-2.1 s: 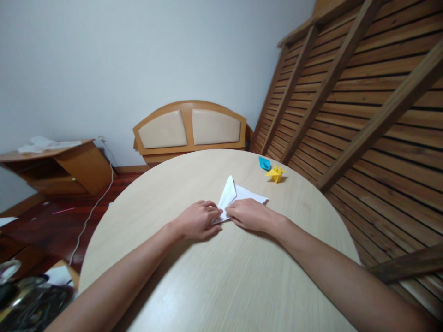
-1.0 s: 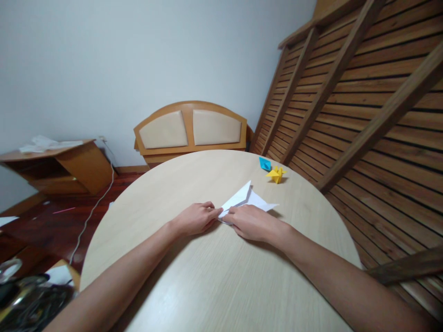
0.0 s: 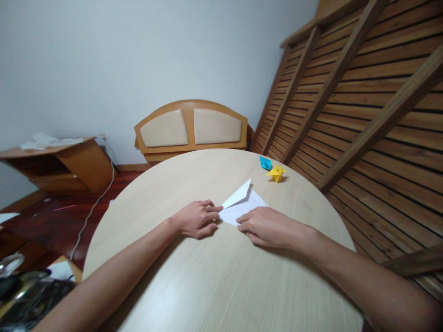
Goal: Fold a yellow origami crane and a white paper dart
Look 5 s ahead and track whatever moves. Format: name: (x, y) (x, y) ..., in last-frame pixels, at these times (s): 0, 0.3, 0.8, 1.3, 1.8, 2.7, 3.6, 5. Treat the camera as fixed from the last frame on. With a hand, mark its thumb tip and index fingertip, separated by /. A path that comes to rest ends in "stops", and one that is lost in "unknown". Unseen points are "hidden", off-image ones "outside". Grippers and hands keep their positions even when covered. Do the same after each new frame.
left hand: (215, 227)/(216, 224) (215, 228)/(216, 225) (207, 226)/(210, 225) (214, 218)/(220, 218) (220, 217)/(220, 218) (220, 215)/(220, 217) (221, 214)/(222, 217) (222, 213)/(215, 217)

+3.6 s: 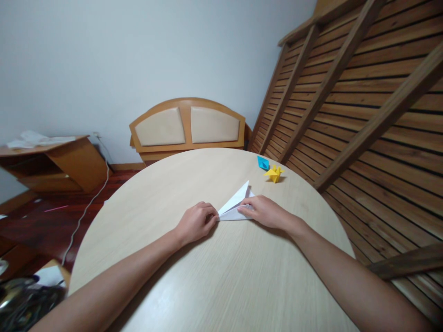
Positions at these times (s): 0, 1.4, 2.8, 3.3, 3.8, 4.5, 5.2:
left hand: (217, 217)/(218, 220) (218, 216)/(211, 220) (223, 231)/(225, 224) (227, 231)/(229, 219) (226, 232)/(226, 209) (226, 232)/(227, 208) (205, 230)/(208, 216)
right hand: (238, 209)/(239, 213) (234, 209)/(236, 210) (238, 211)/(238, 213) (236, 219)/(233, 212) (223, 230)/(223, 206) (221, 225)/(222, 203) unknown

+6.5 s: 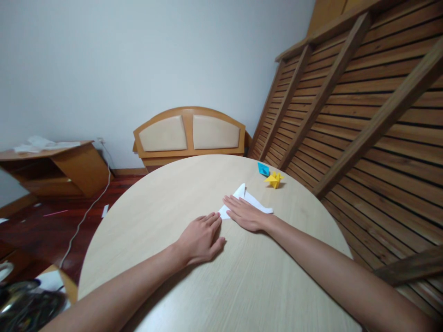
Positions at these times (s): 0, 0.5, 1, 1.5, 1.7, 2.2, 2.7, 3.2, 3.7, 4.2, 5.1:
white folded paper dart: (242, 202) (239, 207) (242, 209) (245, 212) (246, 213) (245, 227) (248, 252) (248, 257) (249, 256) (256, 248) (254, 245)
left hand: (225, 239)/(224, 222) (224, 239)/(224, 221) (222, 229)/(223, 225) (216, 218)/(218, 216) (215, 219)/(218, 219) (216, 205)/(212, 205) (217, 213)/(210, 217) (212, 206)/(210, 213) (218, 209)/(215, 218) (226, 216)/(221, 220) (224, 217)/(219, 220)
right hand: (226, 212)/(223, 200) (233, 198)/(230, 189) (230, 214)/(228, 205) (229, 215)/(227, 211) (228, 214)/(226, 212) (226, 211)/(225, 210) (221, 222)/(225, 225) (224, 228)/(227, 228) (225, 226)/(226, 227) (227, 221)/(226, 225) (233, 222)/(229, 218)

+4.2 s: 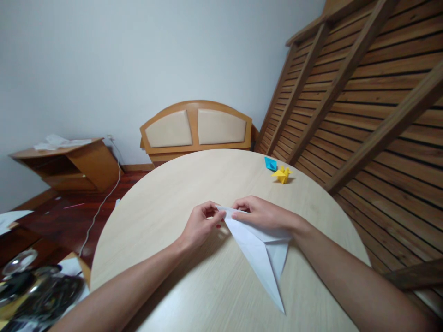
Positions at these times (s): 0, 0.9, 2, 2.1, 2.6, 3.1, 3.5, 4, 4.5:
white folded paper dart: (262, 245) (260, 242) (250, 234) (250, 233) (252, 235) (244, 225) (247, 225) (242, 221) (257, 232)
left hand: (230, 211)/(225, 215) (228, 213)/(223, 215) (221, 200)/(219, 204) (221, 199)/(220, 204) (223, 200)/(224, 205) (224, 202)/(226, 207) (218, 197)/(218, 201) (219, 201)/(216, 199) (225, 205)/(223, 209)
right hand: (231, 217)/(231, 221) (238, 218)/(234, 214) (237, 212)/(233, 208) (237, 211)/(233, 208) (232, 210)/(229, 209) (232, 213)/(225, 212) (231, 221)/(233, 209) (226, 228)/(231, 210) (228, 215)/(232, 218)

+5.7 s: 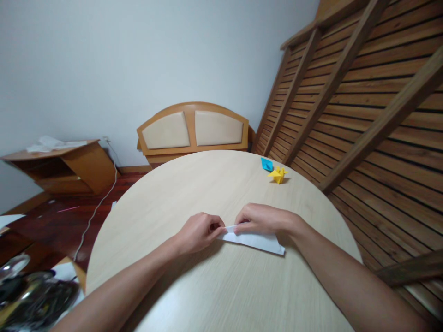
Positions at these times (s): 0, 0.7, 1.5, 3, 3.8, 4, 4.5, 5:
white folded paper dart: (253, 239) (238, 204) (228, 191) (236, 218) (238, 216) (238, 218) (238, 217) (244, 214)
left hand: (225, 230)/(227, 235) (218, 215)/(216, 222) (225, 209)/(219, 214) (219, 220)/(220, 222) (211, 216)/(210, 218) (210, 217)/(208, 219) (211, 221)/(219, 213) (227, 241)/(225, 218)
right hand: (234, 232)/(247, 238) (244, 188)/(245, 194) (222, 192)/(217, 199) (231, 225)/(229, 222) (235, 209)/(232, 212) (235, 210)/(232, 213) (235, 210)/(232, 213) (250, 199)/(246, 202)

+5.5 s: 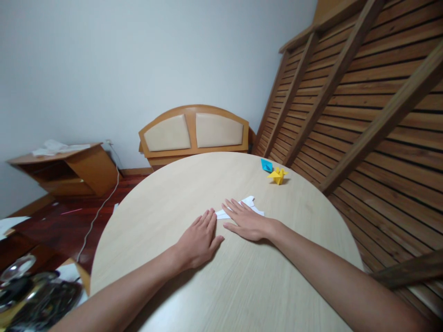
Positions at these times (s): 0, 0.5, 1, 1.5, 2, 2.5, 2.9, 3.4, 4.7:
left hand: (223, 237)/(217, 215) (213, 218)/(217, 219) (213, 216)/(213, 218) (215, 214)/(220, 214) (214, 216)/(220, 216) (213, 217)/(217, 220) (216, 220)/(220, 220) (212, 232)/(218, 226) (214, 221)/(218, 222)
right hand: (223, 225)/(221, 206) (226, 218)/(220, 208) (228, 210)/(231, 213) (235, 207)/(232, 210) (238, 209)/(238, 213) (252, 202)/(247, 202) (226, 226)/(219, 213) (218, 240)/(219, 214) (230, 215)/(223, 202)

